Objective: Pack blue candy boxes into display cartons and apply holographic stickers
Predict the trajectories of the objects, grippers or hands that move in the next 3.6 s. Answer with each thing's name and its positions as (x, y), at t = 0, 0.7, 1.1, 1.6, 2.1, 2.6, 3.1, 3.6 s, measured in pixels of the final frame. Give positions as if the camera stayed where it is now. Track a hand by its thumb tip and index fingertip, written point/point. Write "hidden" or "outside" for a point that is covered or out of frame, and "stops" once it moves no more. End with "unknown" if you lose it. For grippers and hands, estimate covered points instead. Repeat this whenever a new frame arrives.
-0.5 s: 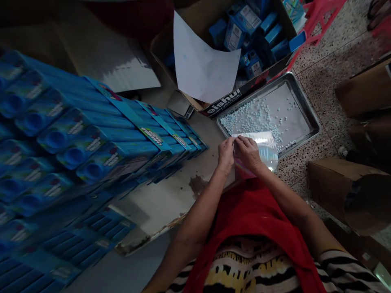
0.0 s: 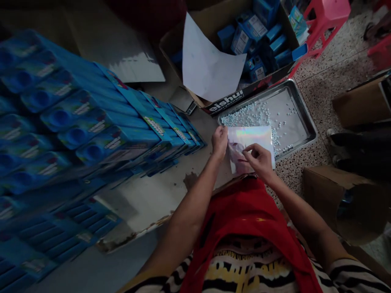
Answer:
holographic sticker strip: (238, 150) (202, 170) (150, 198) outside outside outside outside outside
left hand: (231, 125)/(230, 129) (188, 168)/(198, 161) (120, 204)/(152, 191) outside outside outside outside outside/(12, 203)
right hand: (243, 151)/(243, 153) (201, 178)/(222, 174) (150, 211)/(184, 202) outside outside outside outside outside

